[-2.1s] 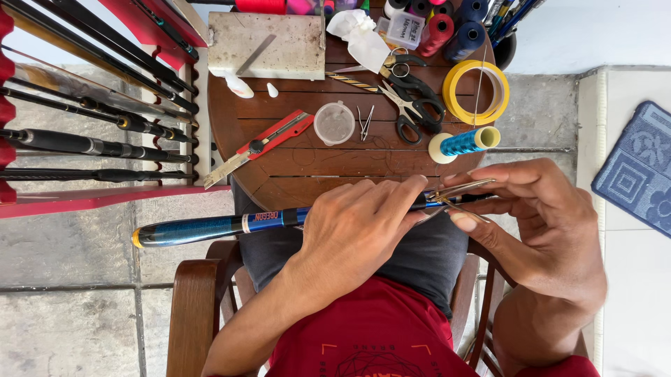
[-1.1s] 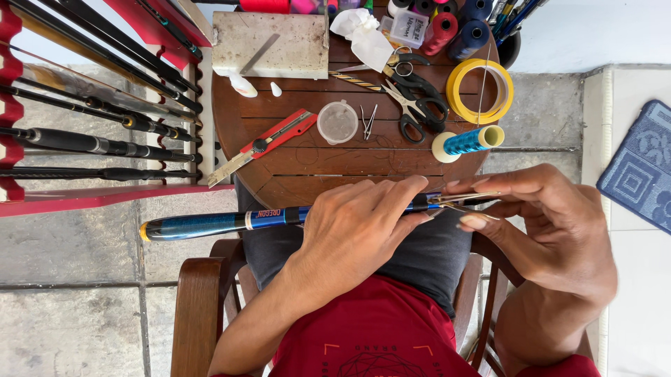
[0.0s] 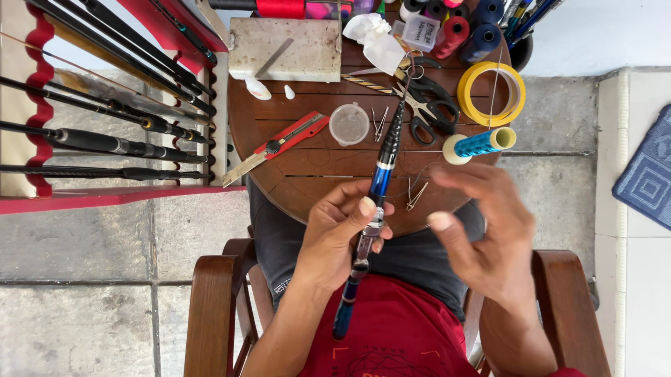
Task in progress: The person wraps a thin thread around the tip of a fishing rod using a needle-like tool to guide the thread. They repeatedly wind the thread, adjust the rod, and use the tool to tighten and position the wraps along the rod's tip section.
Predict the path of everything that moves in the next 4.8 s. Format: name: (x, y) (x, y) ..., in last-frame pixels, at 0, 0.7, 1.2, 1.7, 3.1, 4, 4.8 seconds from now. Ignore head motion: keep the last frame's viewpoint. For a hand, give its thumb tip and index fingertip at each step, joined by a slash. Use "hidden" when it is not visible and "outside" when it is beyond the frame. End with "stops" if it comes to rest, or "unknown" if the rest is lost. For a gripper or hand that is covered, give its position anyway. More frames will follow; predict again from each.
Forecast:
blue telescopic fishing rod: (371, 215) (347, 230) (343, 237) (343, 244) (339, 245) (328, 244) (337, 244)
thin blue thread: (411, 214) (398, 219) (404, 217) (403, 217) (404, 229) (405, 217) (405, 221)
left hand: (373, 204)/(375, 188) (367, 238)/(362, 209) (339, 220)/(366, 221) (337, 219)/(369, 224) (355, 248)/(361, 243) (344, 238)/(356, 237) (355, 240)/(343, 254)
right hand: (430, 212)/(438, 176) (438, 228)/(446, 235) (458, 220)/(462, 231) (460, 221)/(463, 229) (458, 229)/(463, 235) (470, 222)/(469, 225) (464, 227)/(464, 234)

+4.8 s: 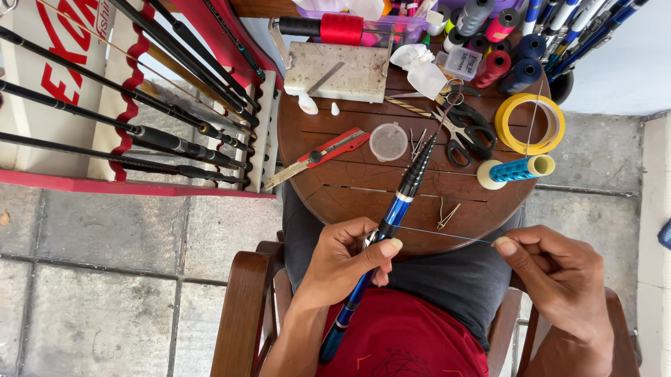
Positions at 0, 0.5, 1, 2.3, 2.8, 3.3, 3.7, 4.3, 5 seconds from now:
blue telescopic fishing rod: (380, 247) (387, 251) (379, 246) (394, 253) (404, 250) (404, 248) (407, 243) (419, 250) (428, 251)
thin blue thread: (445, 234) (446, 244) (438, 234) (451, 240) (450, 236) (451, 235) (451, 232) (457, 240) (459, 238)
left hand: (398, 245)/(384, 258) (403, 261)/(385, 245) (417, 253)/(385, 243) (396, 242)/(420, 238) (404, 235)/(427, 255) (416, 250)/(415, 257) (435, 251)/(409, 242) (436, 266)/(429, 234) (437, 246)/(445, 245)
right hand: (501, 246)/(501, 252) (497, 249)/(497, 257) (487, 251)/(488, 256) (489, 249)/(488, 253) (482, 244)/(486, 256) (479, 244)/(483, 253) (477, 243)/(481, 252) (478, 244)/(481, 251) (474, 243)/(475, 249)

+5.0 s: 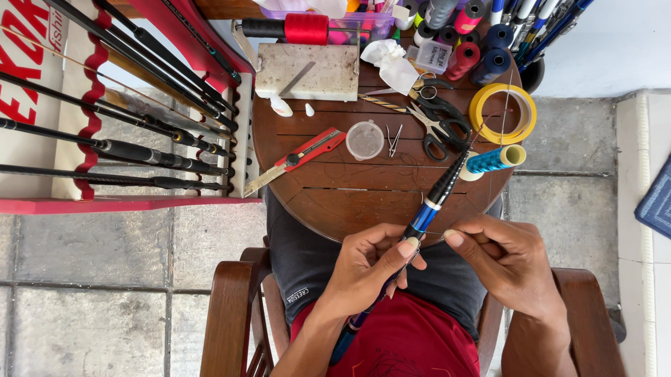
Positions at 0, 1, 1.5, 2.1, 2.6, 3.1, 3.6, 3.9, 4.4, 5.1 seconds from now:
blue telescopic fishing rod: (404, 249) (394, 237) (375, 229) (272, 238) (279, 235) (275, 245) (283, 241) (302, 239) (310, 238) (315, 235)
thin needle-like stick: (505, 108) (505, 108) (505, 108) (505, 108) (505, 108) (515, 99) (434, 138) (383, 163) stops
left hand: (412, 244)/(421, 241) (417, 226)/(397, 254) (393, 217)/(383, 243) (277, 216)/(300, 234) (286, 224)/(306, 243) (281, 224)/(298, 246) (293, 224)/(304, 254) (315, 227)/(314, 257) (324, 226)/(318, 257) (329, 224)/(325, 249)
right hand: (449, 237)/(451, 243) (433, 235)/(436, 244) (494, 143)/(488, 139) (517, 215)/(522, 202) (527, 94)/(531, 108) (521, 103)/(526, 114) (473, 155)/(470, 152) (404, 164)/(405, 167) (399, 158)/(403, 160) (404, 162)/(410, 163)

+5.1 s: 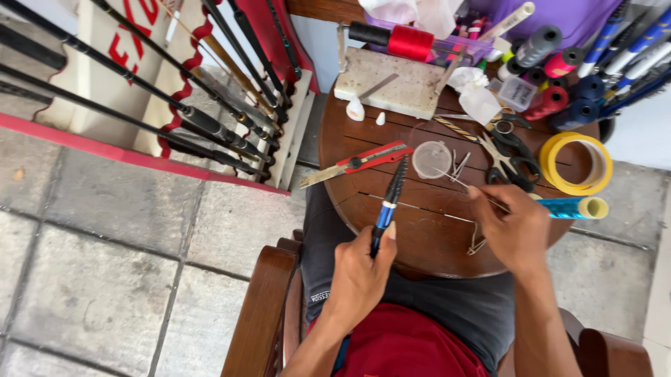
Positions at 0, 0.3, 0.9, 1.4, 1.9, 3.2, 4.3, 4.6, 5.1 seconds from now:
blue telescopic fishing rod: (376, 241) (394, 239) (409, 238) (412, 238) (392, 244) (400, 264) (410, 270) (409, 275) (411, 277)
gold nail clipper: (475, 243) (475, 243) (475, 243) (475, 243) (475, 243) (475, 243) (498, 296) (494, 278) (458, 282)
thin needle-like stick: (467, 186) (479, 246) (469, 262) (469, 262) outside (584, 163) stops
left hand: (394, 234)/(382, 257) (411, 234)/(391, 249) (426, 234)/(404, 242) (429, 235)/(407, 243) (411, 236)/(399, 252) (397, 227)/(421, 256) (439, 270)/(433, 246) (440, 274)/(439, 271) (442, 282)/(443, 278)
right hand: (475, 190)/(478, 192) (492, 252)/(500, 255) (480, 267)/(489, 268) (480, 267)/(490, 268) outside (492, 250)/(496, 247) (510, 295)/(503, 282) (496, 297)/(521, 265) (455, 302)/(488, 283)

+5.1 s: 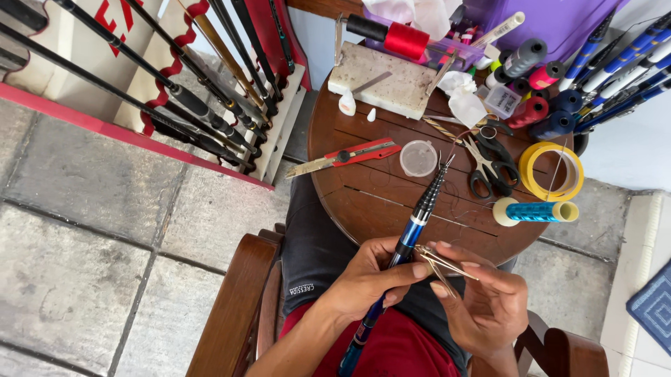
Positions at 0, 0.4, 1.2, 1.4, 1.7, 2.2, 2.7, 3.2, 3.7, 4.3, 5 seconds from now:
blue telescopic fishing rod: (395, 264) (395, 263) (399, 261) (377, 257) (352, 247) (374, 252) (373, 258) (404, 269) (405, 261) (398, 244) (396, 242)
gold nail clipper: (442, 265) (441, 266) (441, 264) (502, 262) (466, 248) (494, 233) stops
thin blue thread: hidden hidden hidden hidden hidden hidden (424, 256) (428, 253) (415, 241) (417, 232) (450, 232)
left hand: (426, 269)/(426, 266) (425, 271)/(431, 260) (428, 270)/(427, 265) (412, 255)/(409, 251) (387, 231)/(383, 230) (416, 248)/(410, 244) (417, 260)/(412, 258) (434, 280)/(436, 261) (434, 261)/(433, 233) (422, 237)/(423, 212) (424, 227)/(421, 211)
right hand: (437, 290)/(470, 272) (436, 290)/(467, 272) (440, 284)/(469, 270) (495, 278)/(527, 255) (459, 235)/(468, 243) (442, 258)/(443, 226) (432, 264)/(428, 266) (443, 264)/(440, 254) (431, 251)/(422, 243) (426, 239)/(420, 232) (465, 249)/(461, 251)

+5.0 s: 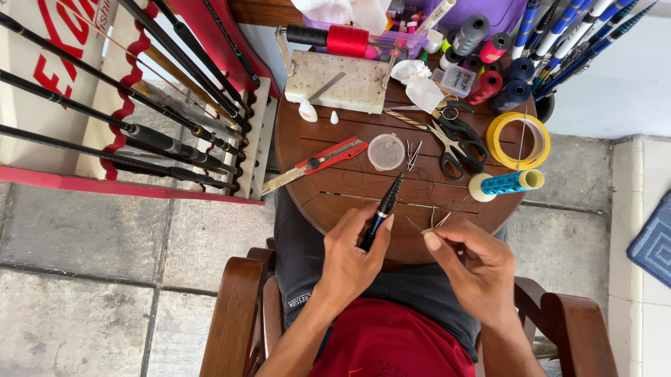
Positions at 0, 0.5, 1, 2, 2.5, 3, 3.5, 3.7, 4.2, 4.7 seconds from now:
blue telescopic fishing rod: (365, 243) (384, 281) (378, 290) (382, 291) stops
thin blue thread: (413, 224) (417, 250) (415, 256) (414, 258) (413, 257) (416, 259) (421, 260) (420, 261) (420, 263) (408, 269)
left hand: (389, 223)/(384, 208) (407, 259)/(400, 240) (404, 267)/(390, 245) (407, 265)/(397, 246) (407, 267)/(398, 248) (405, 270)/(398, 250) (409, 281)/(398, 254) stops
right hand: (429, 239)/(426, 241) (430, 259)/(431, 258) (428, 264)/(429, 266) (422, 263)/(423, 263) (421, 264)/(421, 265) (422, 266)/(423, 267) (431, 266)/(429, 261) (430, 265)/(428, 261) (433, 267)/(433, 264) (414, 276)/(413, 271)

